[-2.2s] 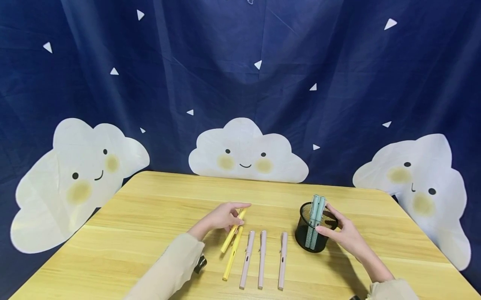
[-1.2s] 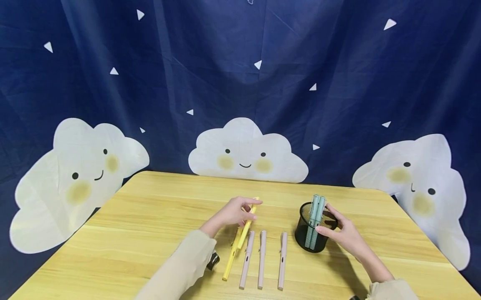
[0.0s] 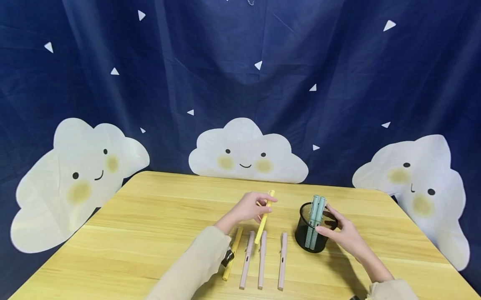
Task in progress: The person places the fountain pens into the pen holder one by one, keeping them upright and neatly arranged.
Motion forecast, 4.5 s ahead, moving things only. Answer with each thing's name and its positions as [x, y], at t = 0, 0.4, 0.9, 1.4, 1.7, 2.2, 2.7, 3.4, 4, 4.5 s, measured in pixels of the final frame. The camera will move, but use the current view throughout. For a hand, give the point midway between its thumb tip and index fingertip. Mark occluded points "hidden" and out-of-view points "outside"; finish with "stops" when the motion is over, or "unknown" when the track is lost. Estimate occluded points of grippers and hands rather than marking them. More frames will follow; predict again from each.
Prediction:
yellow fountain pen: [265, 217] [274, 215] [281, 211] [287, 204] [292, 199] [301, 192] [305, 190] [307, 194] [307, 198] [305, 203]
left hand: [274, 207] [282, 204] [289, 199] [294, 192] [299, 186] [306, 179] [310, 177] [312, 178] [310, 179] [311, 185]

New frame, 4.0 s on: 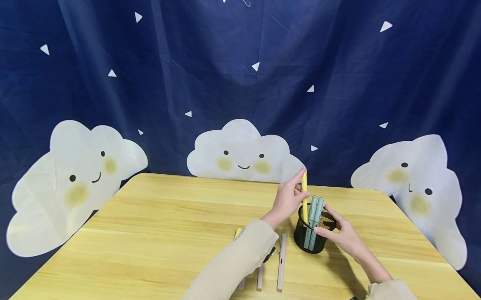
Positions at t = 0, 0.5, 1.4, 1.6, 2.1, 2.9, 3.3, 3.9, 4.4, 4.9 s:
yellow fountain pen: [305, 198] [304, 204] [304, 210] [305, 212] [306, 215] [305, 220] stops
left hand: [308, 180] [309, 186] [311, 192] [311, 194] [312, 196] [312, 201] [311, 199] [309, 199] [307, 201] [303, 204]

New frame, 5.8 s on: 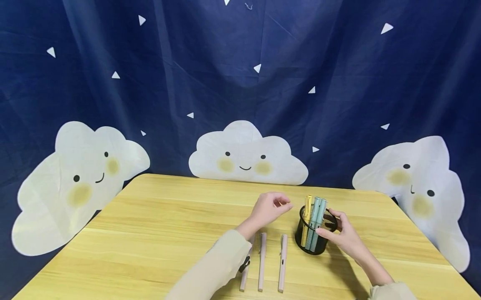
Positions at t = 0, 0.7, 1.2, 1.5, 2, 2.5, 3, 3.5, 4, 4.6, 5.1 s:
left hand: [291, 205] [281, 205] [271, 204] [267, 204] [260, 206] [251, 212] [243, 222] [237, 230] [238, 236] stops

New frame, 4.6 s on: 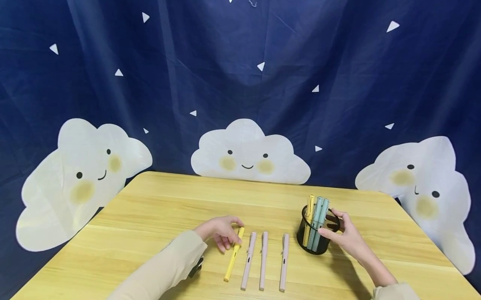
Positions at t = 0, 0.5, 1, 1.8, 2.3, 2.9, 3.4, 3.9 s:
yellow fountain pen: [234, 254] [234, 254] [234, 253] [233, 247] [237, 241] [240, 236] [242, 232] [246, 229]
left hand: [242, 237] [241, 238] [240, 239] [239, 235] [241, 227] [244, 219] [247, 214] [253, 213]

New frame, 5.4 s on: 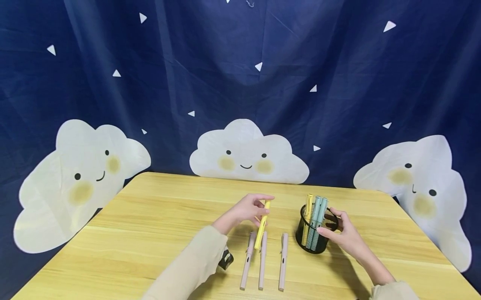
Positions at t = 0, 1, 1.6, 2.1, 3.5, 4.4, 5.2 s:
yellow fountain pen: [262, 225] [275, 222] [279, 217] [284, 214] [297, 204] [306, 198] [315, 197]
left hand: [271, 207] [284, 202] [288, 199] [293, 195] [301, 184] [305, 178] [312, 177]

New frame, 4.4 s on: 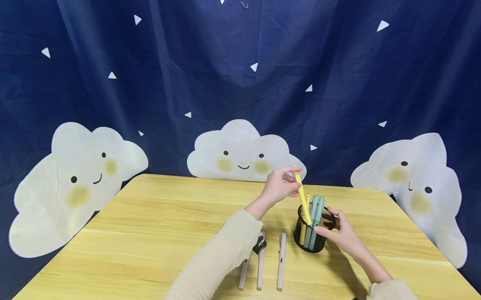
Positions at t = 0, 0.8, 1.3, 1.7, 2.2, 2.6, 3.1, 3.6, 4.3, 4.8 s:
yellow fountain pen: [303, 197] [311, 196] [308, 200] [305, 205] [304, 206] [305, 211] [305, 217] stops
left hand: [302, 178] [309, 176] [308, 181] [307, 186] [308, 190] [307, 194] [307, 200] stops

